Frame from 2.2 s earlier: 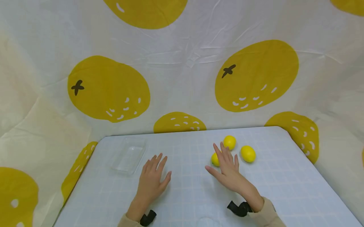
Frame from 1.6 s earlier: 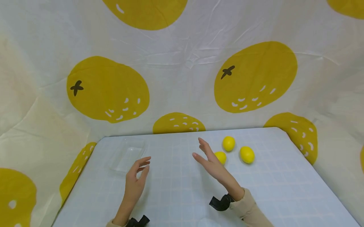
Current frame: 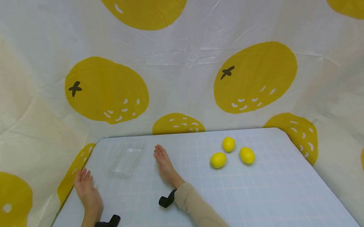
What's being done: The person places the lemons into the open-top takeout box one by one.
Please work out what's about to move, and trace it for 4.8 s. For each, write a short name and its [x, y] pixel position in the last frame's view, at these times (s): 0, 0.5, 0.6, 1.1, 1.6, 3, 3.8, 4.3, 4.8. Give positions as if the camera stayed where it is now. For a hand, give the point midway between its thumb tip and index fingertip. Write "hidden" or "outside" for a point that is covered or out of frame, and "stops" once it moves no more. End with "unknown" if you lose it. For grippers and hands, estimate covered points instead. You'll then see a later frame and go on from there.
clear plastic takeout box: [127, 158] [127, 158] [127, 158] [127, 158] [128, 158] [139, 163] [157, 164] [170, 164] [182, 163]
left hand: [81, 174] [93, 166] [95, 165] [104, 165] [108, 164] [121, 172] [141, 173] [153, 172] [168, 172]
right hand: [154, 150] [144, 160] [141, 162] [134, 170] [134, 171] [149, 171] [170, 171] [184, 171] [198, 169]

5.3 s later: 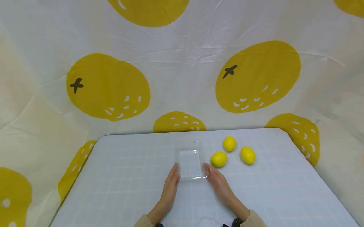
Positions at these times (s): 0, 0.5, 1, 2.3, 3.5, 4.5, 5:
left hand: [176, 170] [177, 168] [177, 168] [186, 168] unknown
right hand: [207, 168] [209, 169] [208, 169] [225, 144] [217, 158] [214, 158] [213, 158]

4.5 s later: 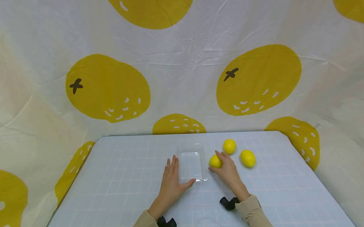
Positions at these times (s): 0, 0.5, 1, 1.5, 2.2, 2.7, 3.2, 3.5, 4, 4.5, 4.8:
yellow lemon: [217, 162] [217, 162] [217, 157] [212, 148] [190, 148] [188, 155] stops
right hand: [214, 161] [213, 161] [214, 155] [208, 146] [186, 148] [184, 156] [184, 154] [186, 153] [188, 153] [197, 142] [207, 136]

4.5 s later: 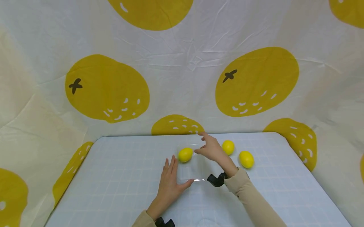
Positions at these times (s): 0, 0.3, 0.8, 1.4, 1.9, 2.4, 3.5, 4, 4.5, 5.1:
yellow lemon: [246, 160] [246, 160] [246, 160] [246, 160] [246, 159] [246, 159] [247, 152] [243, 145] [231, 141] [211, 144]
right hand: [196, 143] [206, 137] [234, 134] [249, 148] [245, 160] [245, 161] [246, 153] [242, 146] [229, 142] [210, 146]

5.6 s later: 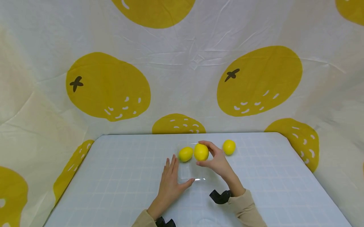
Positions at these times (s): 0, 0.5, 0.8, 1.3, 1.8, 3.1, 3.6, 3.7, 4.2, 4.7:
yellow lemon: [201, 152] [195, 160] [195, 161] [194, 163] stops
right hand: [198, 153] [191, 162] [191, 164] [192, 165] [193, 166] [192, 160] [203, 149] [207, 147] [223, 143] [227, 146]

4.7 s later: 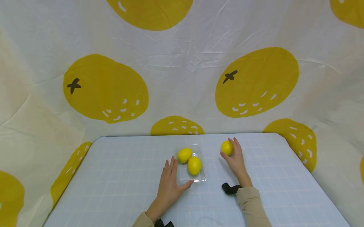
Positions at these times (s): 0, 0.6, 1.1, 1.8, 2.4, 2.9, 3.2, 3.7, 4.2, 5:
yellow lemon: [227, 148] [227, 148] [228, 149] [226, 150] [225, 152] [221, 151] [219, 150] [214, 147] [206, 150] [188, 168]
right hand: [225, 147] [226, 147] [227, 149] [225, 151] [222, 152] [219, 151] [217, 150] [212, 147] [203, 152] [184, 172]

